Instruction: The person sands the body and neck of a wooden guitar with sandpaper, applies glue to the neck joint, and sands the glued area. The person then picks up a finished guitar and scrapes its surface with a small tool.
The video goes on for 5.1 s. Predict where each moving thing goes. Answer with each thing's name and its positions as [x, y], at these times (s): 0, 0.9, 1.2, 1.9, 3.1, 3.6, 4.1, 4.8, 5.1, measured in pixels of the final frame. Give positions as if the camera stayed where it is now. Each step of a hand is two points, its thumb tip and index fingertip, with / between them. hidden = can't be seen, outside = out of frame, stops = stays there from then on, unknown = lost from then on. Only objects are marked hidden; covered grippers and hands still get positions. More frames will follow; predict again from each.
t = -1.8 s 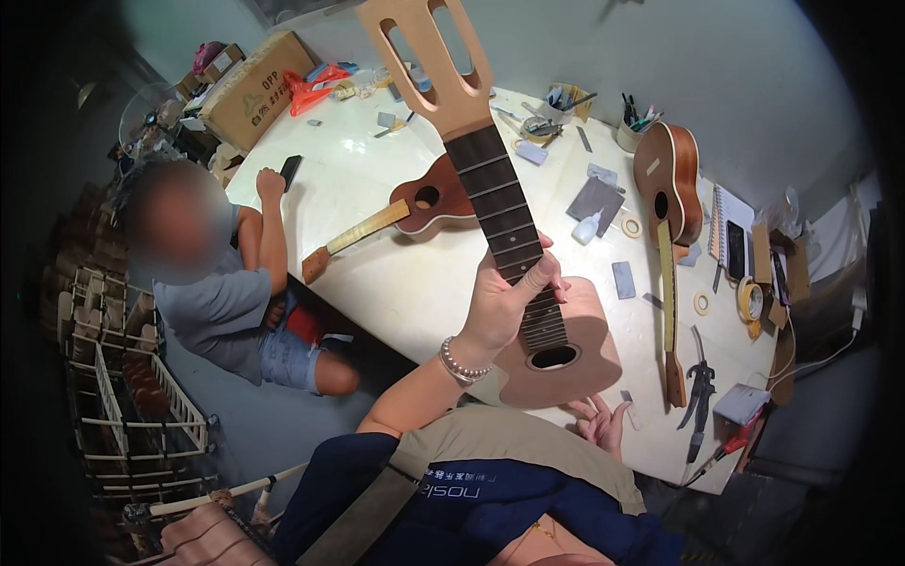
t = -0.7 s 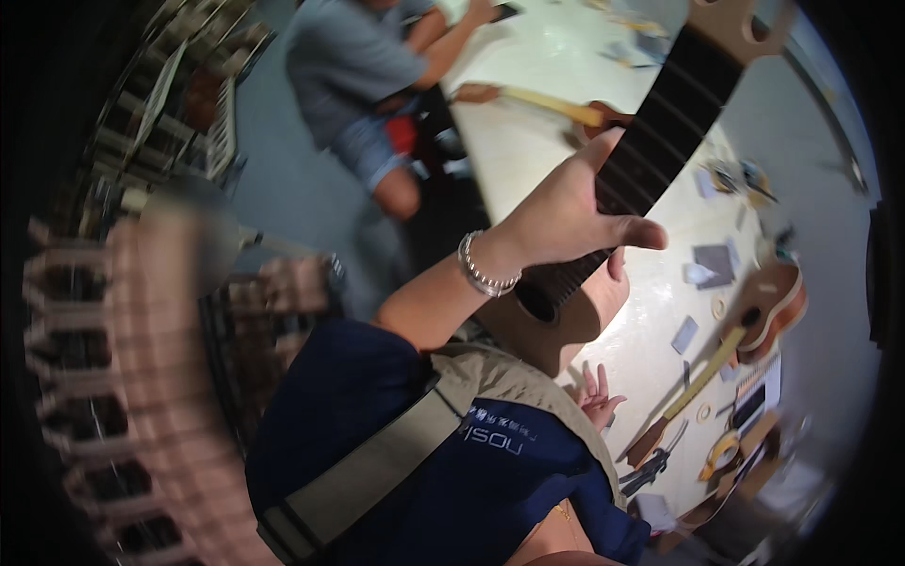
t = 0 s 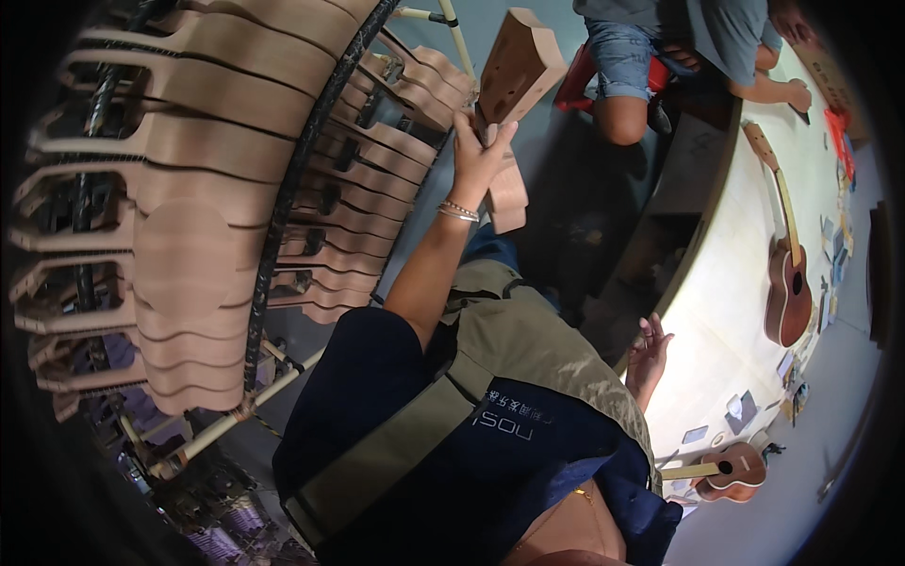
unfinished pale wooden ukulele: [502, 149] [424, 122] [411, 115] hidden hidden hidden hidden hidden hidden
unfinished pale wooden ukulele: hidden hidden hidden hidden [641, 220] [709, 333] [729, 333] [737, 346] [735, 346]
left hand: [512, 125]/[481, 117] [412, 111]/[400, 109] [389, 100]/[381, 99] [387, 119]/[379, 115] [484, 9]/[527, 45] [754, 197]/[752, 228] [779, 233]/[772, 269] [765, 225]/[761, 251] [768, 248]/[761, 264]
right hand: [674, 334]/[653, 315] [584, 270]/[574, 267] [575, 268]/[569, 267] [559, 270]/[556, 271] [689, 372]/[685, 344] [665, 447]/[663, 422] [646, 471]/[659, 442] [670, 484]/[688, 447] [676, 468]/[671, 442]

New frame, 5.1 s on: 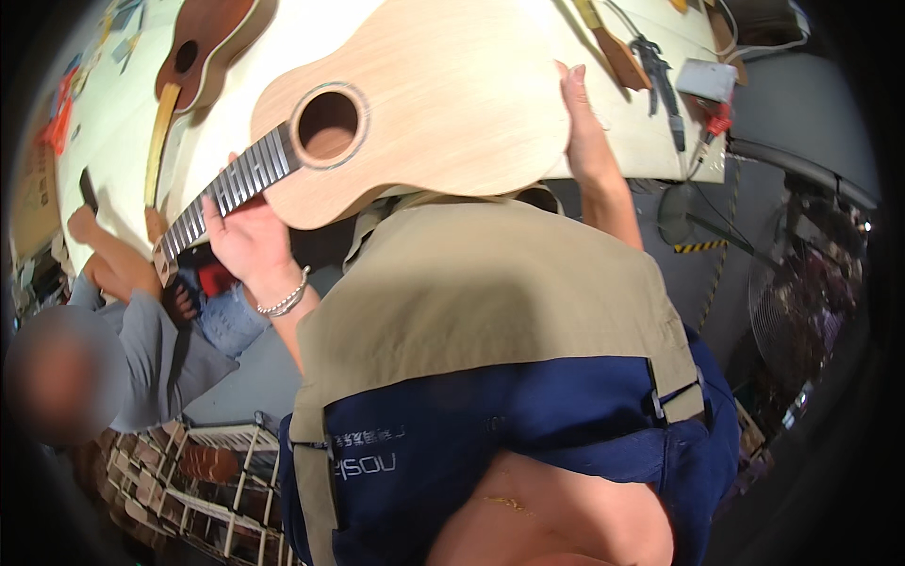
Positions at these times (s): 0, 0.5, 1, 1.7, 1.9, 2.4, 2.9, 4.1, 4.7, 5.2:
unfinished pale wooden ukulele: [332, 125] [357, 174] [350, 112] [355, 111] [369, 101] [299, 50] [378, 23] [418, 33] [410, 39] [407, 46]
small thin metal scraper blade: hidden hidden hidden hidden hidden [565, 99] [561, 56] outside [467, 10] [455, 63]
left hand: [206, 199]/[224, 162] [216, 195]/[240, 159] [252, 195]/[176, 160] [254, 174]/[185, 156] [283, 160]/[175, 141] [229, 73]/[95, 67] [414, 92]/[175, 18] [457, 126]/outside [471, 148]/outside [456, 142]/outside
right hand: [580, 70]/[535, 56] [583, 85]/[549, 107] [564, 101]/[563, 69] [541, 125]/[546, 89] [527, 127]/[532, 89] [529, 111]/[532, 96] [563, 71]/[563, 62] [495, 44]/[515, 39] [489, 58]/[510, 52] [492, 96]/[503, 85]

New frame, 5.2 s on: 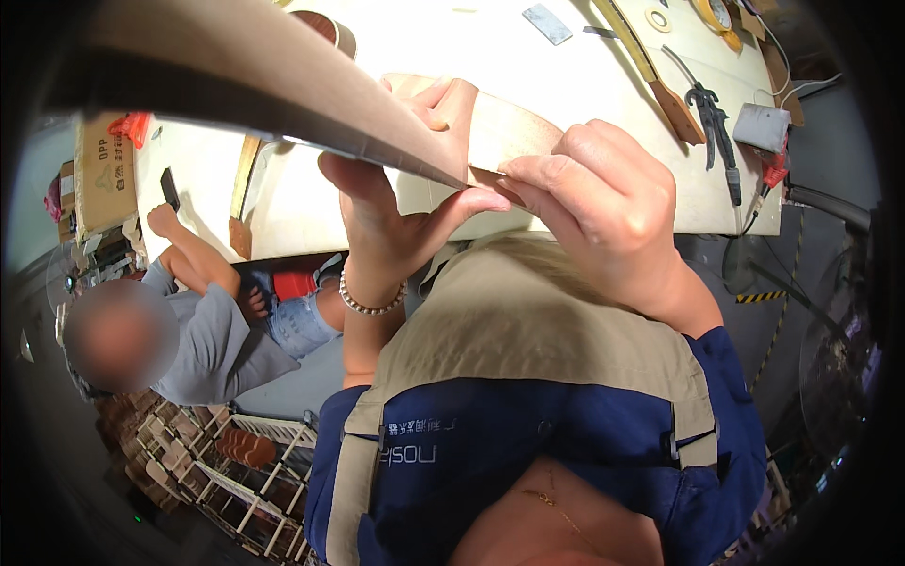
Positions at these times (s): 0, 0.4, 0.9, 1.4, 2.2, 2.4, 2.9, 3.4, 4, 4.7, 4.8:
unfinished pale wooden ukulele: [461, 134] [459, 134] [423, 111] [311, 48] [399, 34] [411, 26] [426, 19] [420, 40] [407, 40] [284, 148] [295, 170]
small thin metal scraper blade: [488, 174] [487, 188] [616, 103] [619, 102] stops
small folded grey sandpaper: [547, 24] [547, 24] [547, 24] [536, 18] [470, 52] [456, 31] [470, 27] [491, 53] [483, 37] [604, 117] [607, 146]
left hand: [506, 215]/[416, 86] [499, 202]/[282, 135] [427, 179]/[203, 101] [252, 10]/outside [136, 107]/outside [143, 115]/outside [172, 94]/outside [149, 129]/outside [148, 138]/outside [253, 174]/[218, 186] [251, 221]/[228, 222]
right hand: [531, 183]/[536, 177] [523, 195]/[537, 185] [619, 109]/[620, 108] [529, 21]/[543, 13] [431, 82]/[446, 52] [422, 73]/[439, 50] [433, 74]/[445, 59] [432, 85]/[441, 62] [423, 81]/[439, 60] [585, 102]/[601, 82] [564, 100]/[557, 90]

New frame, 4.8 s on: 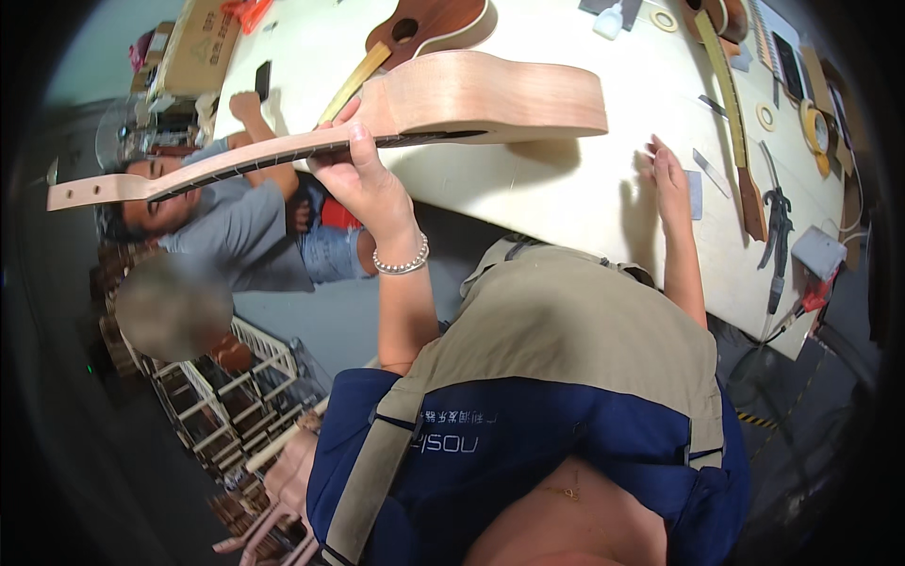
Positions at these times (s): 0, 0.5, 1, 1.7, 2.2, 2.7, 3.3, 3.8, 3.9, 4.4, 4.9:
unfinished pale wooden ukulele: [417, 102] [443, 193] [479, 201] [475, 217] [475, 219] [510, 186] [495, 206] [508, 188] [515, 182] [587, 157] [513, 119]
left hand: [360, 126]/[333, 119] [377, 228]/[370, 208] [389, 227]/[401, 214] [433, 216]/[456, 202] [429, 213]/[451, 201] [419, 216]/[439, 202] [366, 180]/[374, 171] [370, 187]/[385, 128] [407, 176]/[406, 106] [544, 130]/[511, 43] [438, 80]/[448, 59]
right hand: [661, 149]/[657, 139] [672, 156]/[639, 150] [678, 161]/[646, 147] [584, 270]/[597, 135] [591, 242]/[573, 196] [671, 221]/[640, 128] [639, 215]/[651, 133] [651, 214]/[665, 139] [655, 210]/[665, 139] [649, 218]/[674, 134] [711, 164]/[707, 143]

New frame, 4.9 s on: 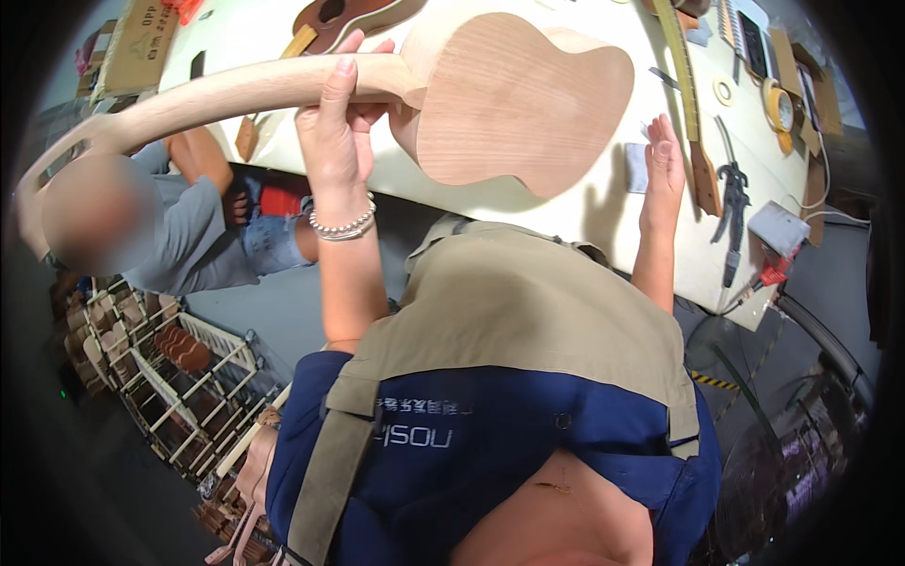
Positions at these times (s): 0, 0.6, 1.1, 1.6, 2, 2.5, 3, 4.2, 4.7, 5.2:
unfinished pale wooden ukulele: [431, 96] [432, 123] [445, 123] [464, 108] [460, 104] [439, 105] [441, 104] [458, 128] [474, 123] [452, 121]
left hand: [345, 62]/[362, 38] [332, 101]/[366, 78] [312, 116]/[336, 110] [325, 103]/[353, 82] [331, 99]/[357, 81] [332, 89]/[379, 69] [319, 89]/[371, 58] [328, 100]/[387, 43] [356, 69]/[377, 26] [440, 77]/[407, 35]
right hand: [661, 139]/[657, 116] [676, 173]/[638, 136] [694, 183]/[648, 125] [723, 195]/[657, 109] [741, 189]/[664, 102] [731, 182]/[673, 125] [724, 187]/[674, 130] [659, 174]/[668, 144] [663, 181]/[669, 158] unknown

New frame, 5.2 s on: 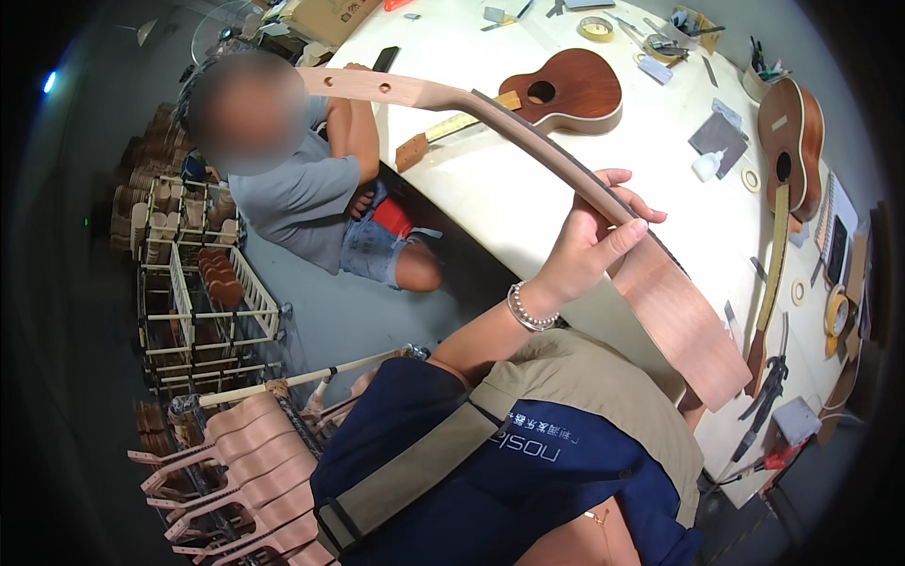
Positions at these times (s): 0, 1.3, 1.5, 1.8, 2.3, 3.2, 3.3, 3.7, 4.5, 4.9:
unfinished pale wooden ukulele: [629, 255] [634, 189] [646, 192] [675, 205] [699, 204] [710, 202] [711, 201] [709, 214] [689, 235] [704, 255]
small folded grey sandpaper: hidden [711, 331] [706, 326] [748, 206] [728, 144] [735, 161] [729, 190] [761, 123] [747, 280] hidden
left hand: [640, 222]/[625, 173] [640, 103]/[657, 99] [668, 109]/[674, 98] [677, 102]/[701, 118] [676, 89]/[726, 148] [679, 89]/[731, 163] [690, 84]/[731, 158] [698, 102]/[731, 160] [704, 141]/[695, 125] [696, 168]/[700, 160]

